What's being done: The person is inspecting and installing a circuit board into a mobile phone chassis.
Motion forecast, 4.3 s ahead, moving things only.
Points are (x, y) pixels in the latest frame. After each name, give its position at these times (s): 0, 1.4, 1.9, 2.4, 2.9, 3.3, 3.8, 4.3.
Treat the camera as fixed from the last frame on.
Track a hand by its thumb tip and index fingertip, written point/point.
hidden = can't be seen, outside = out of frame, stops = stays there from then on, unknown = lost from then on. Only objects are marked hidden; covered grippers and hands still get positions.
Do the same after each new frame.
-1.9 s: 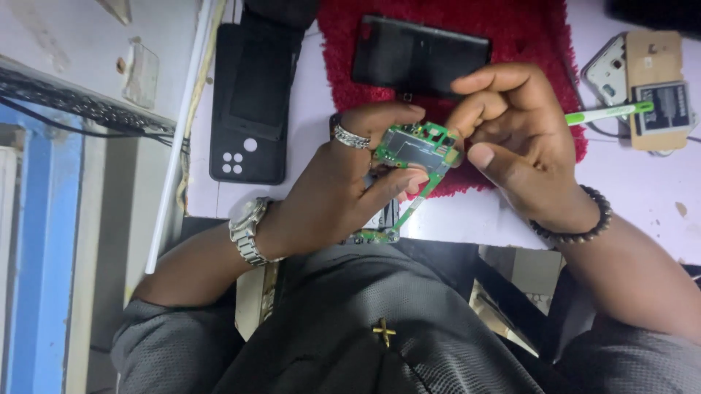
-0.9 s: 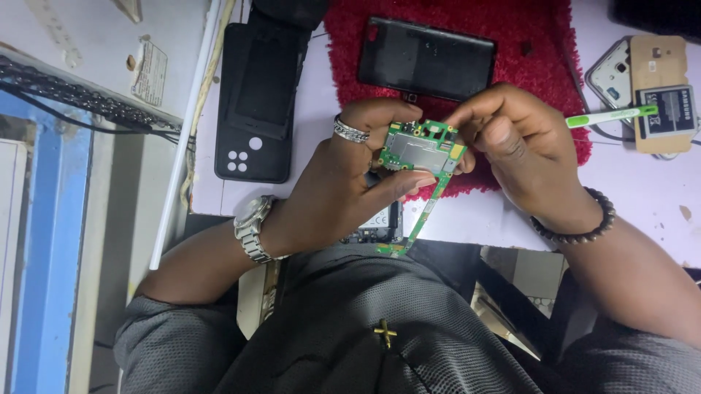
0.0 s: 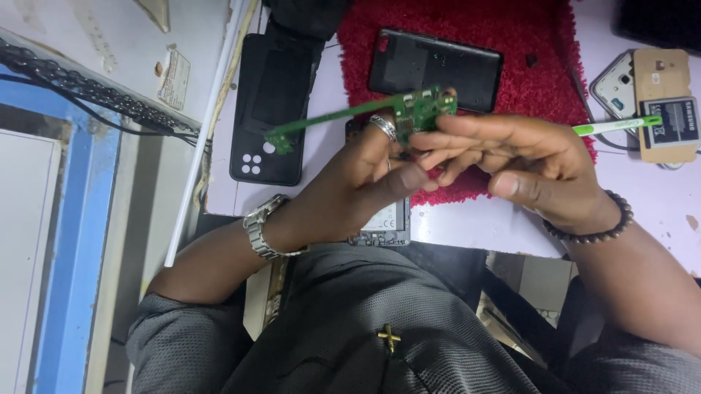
green L-shaped circuit board: (422, 113) (357, 116) (401, 139) stops
small phone camera module: (419, 107) (419, 107) (430, 104) (441, 101) (445, 126) hidden hidden hidden
left hand: (424, 167)/(449, 113) (359, 122)/(367, 84) (397, 146)/(419, 118) (394, 146)/(418, 120) (391, 145)/(410, 121) (390, 144)/(408, 125) (390, 147)/(408, 126) (389, 147)/(406, 133)
right hand: (492, 180)/(446, 120) (442, 103)/(445, 97) (415, 111)/(439, 111) (442, 106)/(450, 99) (441, 137)/(465, 123) (437, 148)/(435, 147) (431, 164)/(417, 143) (426, 153)/(417, 142)

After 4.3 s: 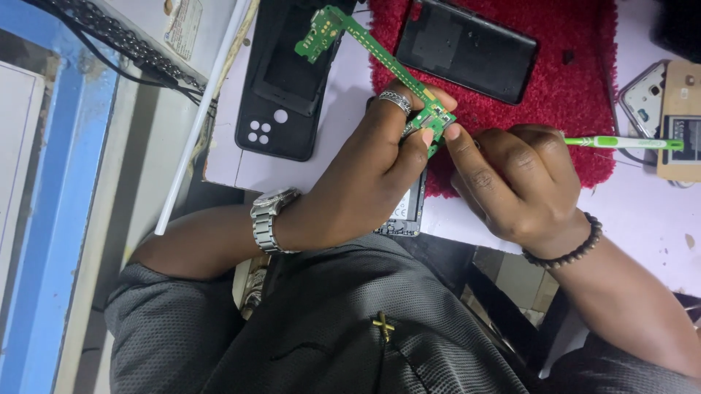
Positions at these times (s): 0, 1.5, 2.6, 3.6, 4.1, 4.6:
green L-shaped circuit board: (433, 119) (444, 124) (443, 128) (444, 126) (447, 133) (449, 143)
small phone camera module: hidden (471, 130) (468, 138) (473, 130) (485, 139) (478, 147)
left hand: (425, 129)/(443, 116) (437, 134)/(453, 109) (437, 142)/(456, 113) (440, 139)/(455, 106) (446, 149)/(458, 116) (454, 155)/(463, 122)
right hand: (459, 141)/(455, 127) (462, 139)/(487, 132) (458, 141)/(483, 137) (472, 133)/(489, 131) (472, 141)/(499, 136) (469, 143)/(495, 148)

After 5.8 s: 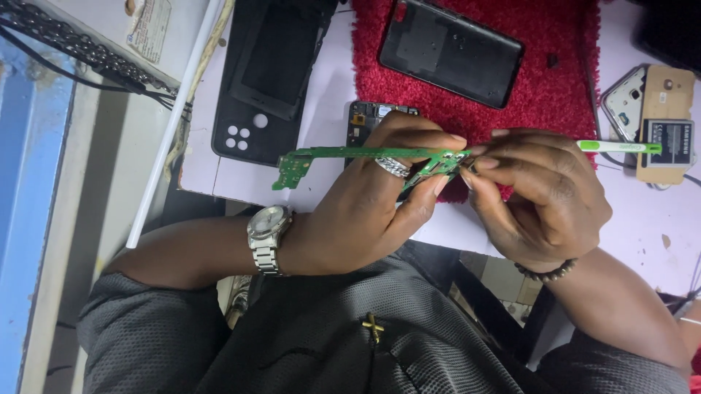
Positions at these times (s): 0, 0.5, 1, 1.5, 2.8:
green L-shaped circuit board: (440, 163) (439, 158) (437, 158) (431, 143) (427, 130)
small phone camera module: (472, 166) (465, 159) (470, 162) (463, 155) hidden
left hand: (445, 180)/(457, 145) (441, 174)/(459, 140) (441, 173)/(456, 138) (428, 154)/(443, 124) (428, 151)/(434, 121)
right hand: (462, 168)/(489, 166) (460, 169)/(483, 162) (469, 173)/(508, 134) (481, 171)/(476, 141) (463, 137)/(472, 129)

